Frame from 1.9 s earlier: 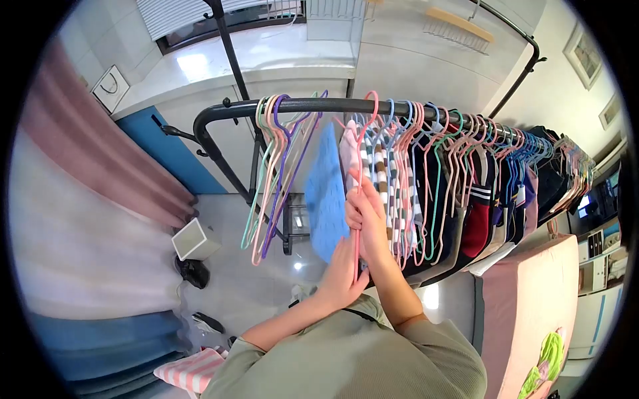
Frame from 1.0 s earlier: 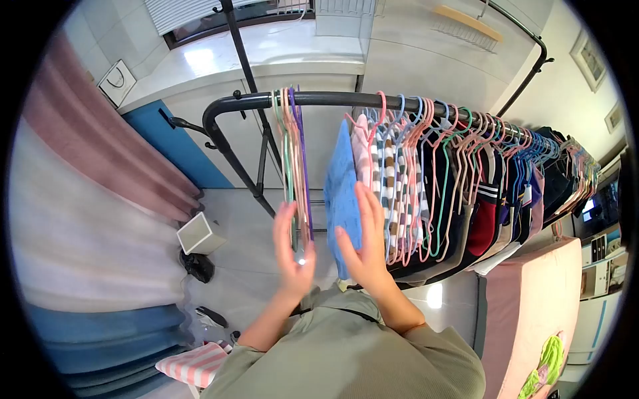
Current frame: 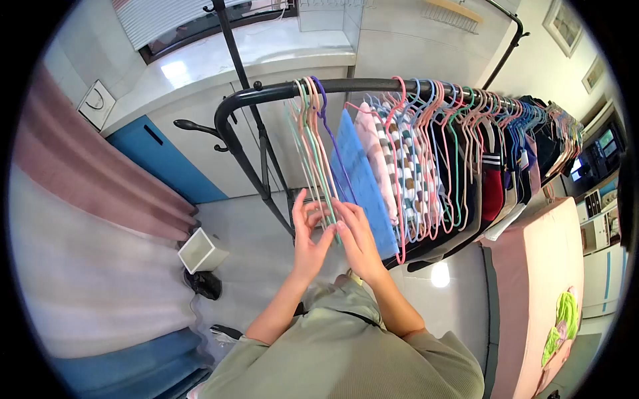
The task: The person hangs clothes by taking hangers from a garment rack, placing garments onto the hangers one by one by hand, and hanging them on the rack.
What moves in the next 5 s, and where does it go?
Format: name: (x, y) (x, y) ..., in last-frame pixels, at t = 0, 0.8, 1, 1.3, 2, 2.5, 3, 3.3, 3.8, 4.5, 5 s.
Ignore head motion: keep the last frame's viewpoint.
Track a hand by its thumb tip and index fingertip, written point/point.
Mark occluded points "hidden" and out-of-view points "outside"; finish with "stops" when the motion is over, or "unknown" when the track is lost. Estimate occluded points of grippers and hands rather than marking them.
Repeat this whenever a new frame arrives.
beige hanger: (319, 155) (333, 174) (342, 173) (356, 182) (357, 238) (297, 336) outside outside outside outside outside
pink and white striped towel: (231, 386) (231, 386) (231, 386) (231, 386) (231, 386) (231, 386) (231, 386) (231, 386) (231, 386) (227, 387) outside
left hand: (333, 228)/(306, 192) (346, 249)/(335, 218) (357, 263)/(348, 236) (370, 273)/(367, 253) (353, 333)/(363, 335) (310, 392)/(330, 385) outside outside outside (243, 396)/(238, 393) outside
right hand: (340, 226)/(338, 202) (342, 233)/(341, 215) (347, 237)/(344, 219) (354, 244)/(349, 220) (353, 307)/(331, 280) (311, 366)/(279, 345) outside/(242, 383) outside outside (233, 398)/(233, 396) outside

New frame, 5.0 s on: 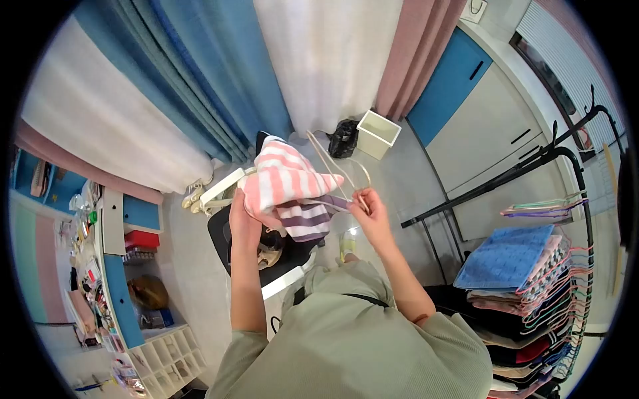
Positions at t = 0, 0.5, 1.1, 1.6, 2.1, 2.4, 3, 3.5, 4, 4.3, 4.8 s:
beige hanger: (342, 182) (311, 208) (285, 228) (285, 237) (414, 220) (450, 232) (454, 280) (466, 263) (471, 255) (473, 253) (473, 259)
pink and white striped towel: (285, 180) (219, 204) (179, 256) (288, 256) (375, 243) (399, 253) (418, 226) (408, 244) (422, 268) (424, 255) (381, 248)
left hand: (238, 189)/(250, 179) (167, 224)/(172, 195) (141, 296)/(138, 272) (228, 283)/(254, 263) (396, 282)/(387, 254) (422, 253)/(419, 243) (451, 220)/(461, 207) (439, 230)/(429, 217) (434, 267)/(426, 262) (441, 262)/(439, 258) (419, 240)/(415, 240)
right hand: (349, 204)/(354, 197) (333, 222)/(332, 223) (306, 241)/(305, 246) (302, 292)/(289, 264) (404, 264)/(407, 255) (460, 251)/(452, 254) (469, 275)/(469, 275) (483, 264)/(477, 269) (489, 254)/(481, 262) (492, 254)/(482, 262) (497, 255)/(487, 266)

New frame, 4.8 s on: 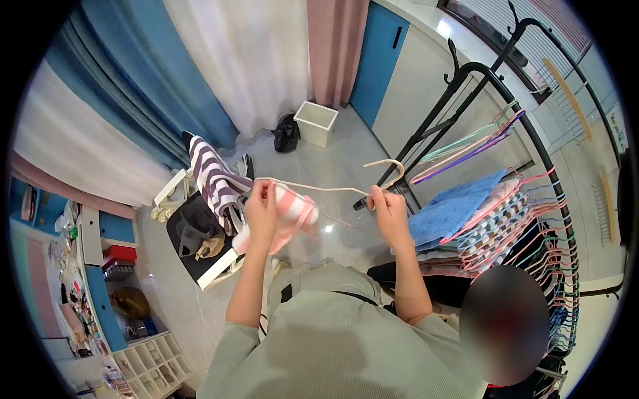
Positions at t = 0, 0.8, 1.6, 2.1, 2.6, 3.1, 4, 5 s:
beige hanger: (341, 198) (360, 207) (303, 164) (273, 180) (256, 182) (268, 179) (310, 217) (338, 249)
pink and white striped towel: (285, 214) (303, 236) (266, 219) (277, 228) (290, 223) (292, 225) (303, 248) (332, 237)
left hand: (273, 185)/(272, 186) (286, 217)/(278, 218) (233, 207)/(219, 217) (209, 209)/(195, 216) (193, 203)/(183, 211) (197, 191)/(195, 199) (253, 214)/(259, 200) (275, 292)/(276, 292)
right hand: (374, 189)/(372, 207) (379, 186)/(382, 200) (268, 226)/(273, 222) (316, 208)/(315, 208) (366, 216)/(367, 218) (361, 239)/(379, 238) (328, 271)/(329, 263) (321, 256)/(340, 247)

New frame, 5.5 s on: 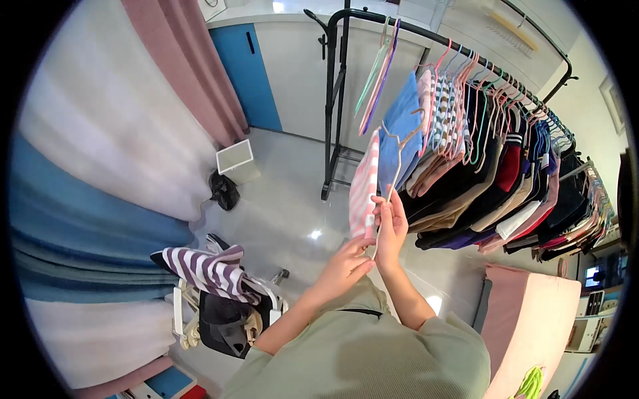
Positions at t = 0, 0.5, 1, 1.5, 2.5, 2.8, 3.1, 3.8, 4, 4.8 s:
beige hanger: (388, 185) (404, 141) (408, 108) (402, 102) (420, 84) stops
pink and white striped towel: (364, 190) (379, 158) (376, 121) (387, 130) (394, 131) stops
pink hanger with orange tip: (377, 83) (377, 83) (377, 83) (377, 83) (377, 83) (386, 78) (386, 78) (378, 69) (372, 74) (327, 96)
left hand: (372, 266)/(370, 266) (402, 198)/(400, 199) (426, 153)/(421, 147) (421, 137)/(420, 123) (400, 127)/(384, 102) (391, 133)/(381, 116) (388, 130)/(384, 119) (379, 125)/(380, 117) (372, 134)/(371, 128) (299, 189)/(305, 175)
right hand: (384, 204)/(388, 187) (409, 138)/(411, 126) (427, 97)/(426, 85) (424, 104)/(432, 85) (401, 126)/(406, 90) (380, 126)/(395, 98) (383, 116)/(394, 93) (389, 114)/(387, 83) (392, 119)/(385, 87) (369, 139)/(354, 103)

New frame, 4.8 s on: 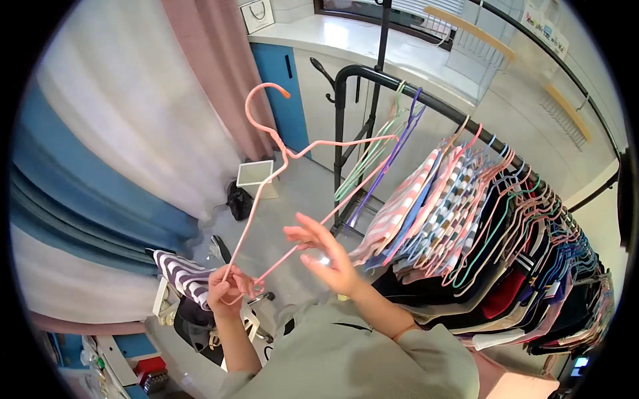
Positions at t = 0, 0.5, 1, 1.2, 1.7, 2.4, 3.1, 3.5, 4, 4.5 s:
pink hanger with orange tip: (295, 185) (211, 256) (173, 312) (178, 299) (172, 277) (163, 255) (147, 303) (151, 341) (175, 353) (204, 326)
purple and white striped towel: (186, 276) (186, 276) (186, 276) (186, 276) (186, 276) (186, 277) (191, 300) (217, 326) (199, 294) (228, 280)
left hand: (224, 285)/(238, 271) (192, 329)/(204, 314) (211, 359)/(212, 345) (226, 351)/(220, 335) (201, 326)/(189, 311) (187, 293)/(188, 287) (178, 326)/(164, 307) (180, 326)/(192, 315) (145, 318)/(151, 300) (185, 301)/(189, 284)
right hand: (304, 260)/(301, 215) (230, 293)/(222, 252) (186, 302)/(184, 280) (194, 290)/(196, 274) (188, 274)/(188, 275) (188, 264)/(185, 258) (180, 312)/(178, 305) (179, 327)/(177, 328) (199, 334)/(205, 338) (237, 308)/(240, 310)

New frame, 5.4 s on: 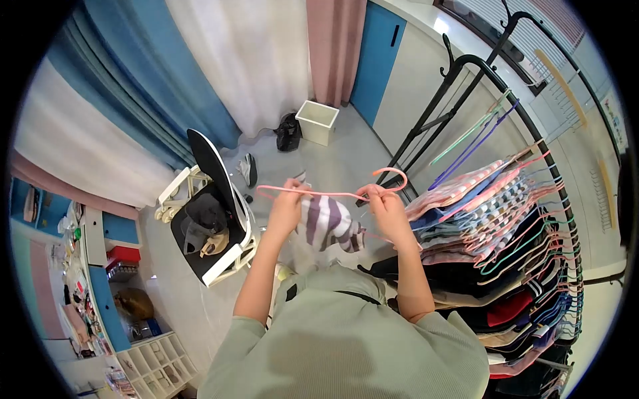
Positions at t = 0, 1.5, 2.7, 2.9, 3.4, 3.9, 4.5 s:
pink hanger with orange tip: (344, 197) (364, 192) (307, 187) (309, 190) (314, 200) (323, 208) (318, 204)
purple and white striped towel: (327, 221) (316, 221) (246, 201) (264, 202) (256, 205) (261, 214) (264, 222)
left hand: (300, 197)/(309, 192) (258, 203)/(270, 198) (243, 183)/(245, 171) (260, 189)/(259, 177) (252, 168)/(251, 165) (260, 181)/(250, 168) (253, 193)/(245, 197)
right hand: (371, 189)/(361, 195) (395, 167)/(382, 185) (352, 170)/(335, 187) (351, 176)/(335, 192) (350, 187)/(337, 202) (350, 192)/(341, 208) (333, 179)/(332, 176)

